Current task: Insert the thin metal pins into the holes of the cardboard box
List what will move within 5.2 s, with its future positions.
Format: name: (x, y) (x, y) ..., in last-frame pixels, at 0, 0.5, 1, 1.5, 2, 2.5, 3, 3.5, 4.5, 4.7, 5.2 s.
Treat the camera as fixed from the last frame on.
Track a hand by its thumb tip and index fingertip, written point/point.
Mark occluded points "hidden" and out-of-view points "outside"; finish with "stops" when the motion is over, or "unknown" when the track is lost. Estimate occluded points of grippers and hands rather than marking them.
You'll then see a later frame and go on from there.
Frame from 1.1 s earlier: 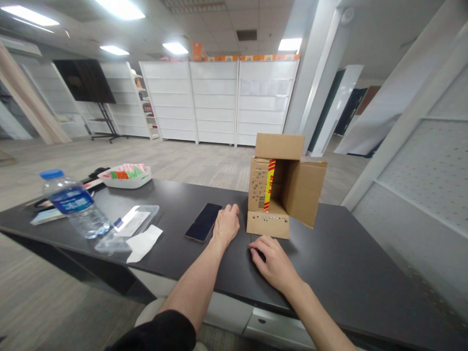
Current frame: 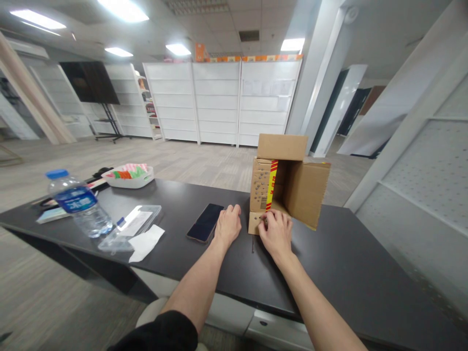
thin dark metal pin: (263, 218) (262, 218) (262, 218) (266, 222) (255, 245) stops
right hand: (265, 222)/(262, 220) (264, 222)/(262, 219) (265, 219)/(262, 218) (267, 222)/(267, 223) (262, 245)/(261, 250) (260, 256)/(257, 260) (260, 257)/(255, 260) (258, 256)/(250, 255) (256, 252)/(250, 254) (257, 251)/(251, 252) (269, 223)/(266, 222)

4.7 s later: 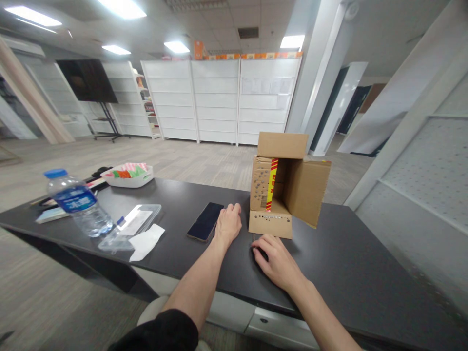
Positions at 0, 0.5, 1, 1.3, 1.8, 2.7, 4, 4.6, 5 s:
thin dark metal pin: hidden (265, 217) (265, 216) (265, 216) (264, 217) (257, 243) stops
right hand: (257, 249)/(251, 250) (269, 222)/(265, 221) (267, 221)/(264, 218) (266, 220)/(264, 218) (266, 218)/(265, 218) (264, 241)/(262, 246) (261, 250)/(257, 253) (259, 250)/(249, 240) (258, 251)/(249, 242)

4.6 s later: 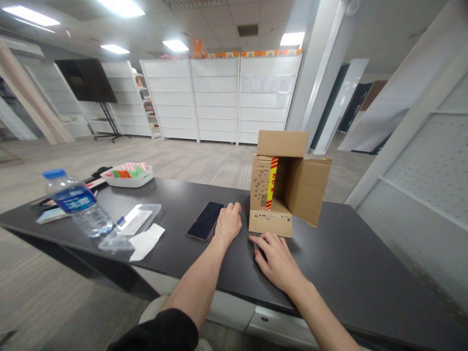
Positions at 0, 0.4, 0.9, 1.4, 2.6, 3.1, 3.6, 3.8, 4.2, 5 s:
thin dark metal pin: hidden hidden hidden (266, 215) (267, 215) (266, 215) (267, 214) (267, 214) (268, 214) (262, 228)
right hand: (259, 249)/(249, 239) (258, 250)/(250, 241) (268, 234)/(263, 228) (270, 220)/(266, 209) (269, 221)/(266, 218) (270, 219)/(266, 217) (269, 216)/(266, 216) (270, 216)/(266, 216) (271, 217)/(267, 215) (266, 232)/(262, 231)

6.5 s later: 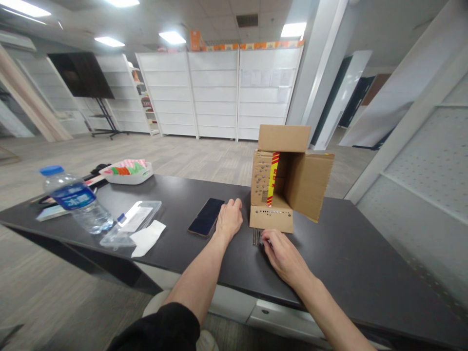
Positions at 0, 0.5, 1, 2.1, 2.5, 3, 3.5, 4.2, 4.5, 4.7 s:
right hand: (267, 241)/(262, 244) (266, 242)/(261, 247) (264, 244)/(260, 248) (267, 242)/(261, 243) (268, 243)/(261, 245) (272, 230)/(267, 229) (273, 215)/(268, 210) stops

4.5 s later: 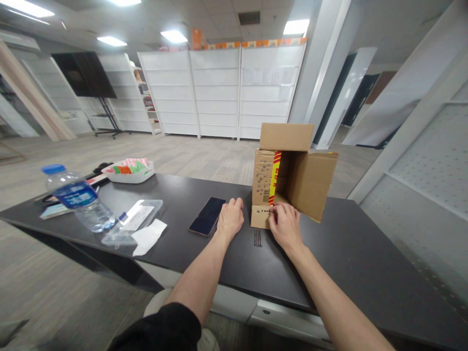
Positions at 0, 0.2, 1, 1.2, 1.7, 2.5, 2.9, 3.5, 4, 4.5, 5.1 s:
thin dark metal pin: (271, 211) (270, 211) (271, 210) (271, 210) (273, 211) (272, 214) (265, 238) (261, 237) stops
right hand: (273, 214)/(270, 212) (274, 213)/(270, 212) (274, 211)/(270, 211) (274, 210)/(271, 211) (275, 212)/(274, 212) (274, 217)/(272, 219) (271, 240)/(269, 245) (265, 246)/(263, 251) stops

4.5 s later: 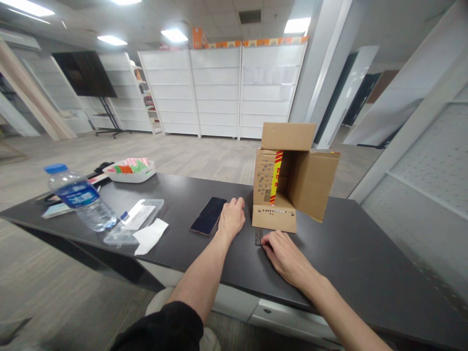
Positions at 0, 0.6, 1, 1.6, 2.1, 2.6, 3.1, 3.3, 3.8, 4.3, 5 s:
right hand: (266, 245)/(263, 249) (266, 245)/(264, 248) (266, 245)/(264, 248) (266, 245)/(265, 248) (266, 245)/(265, 248) (273, 237)/(271, 240) (282, 213)/(278, 211) (280, 214)/(276, 211) (277, 214)/(273, 211) stops

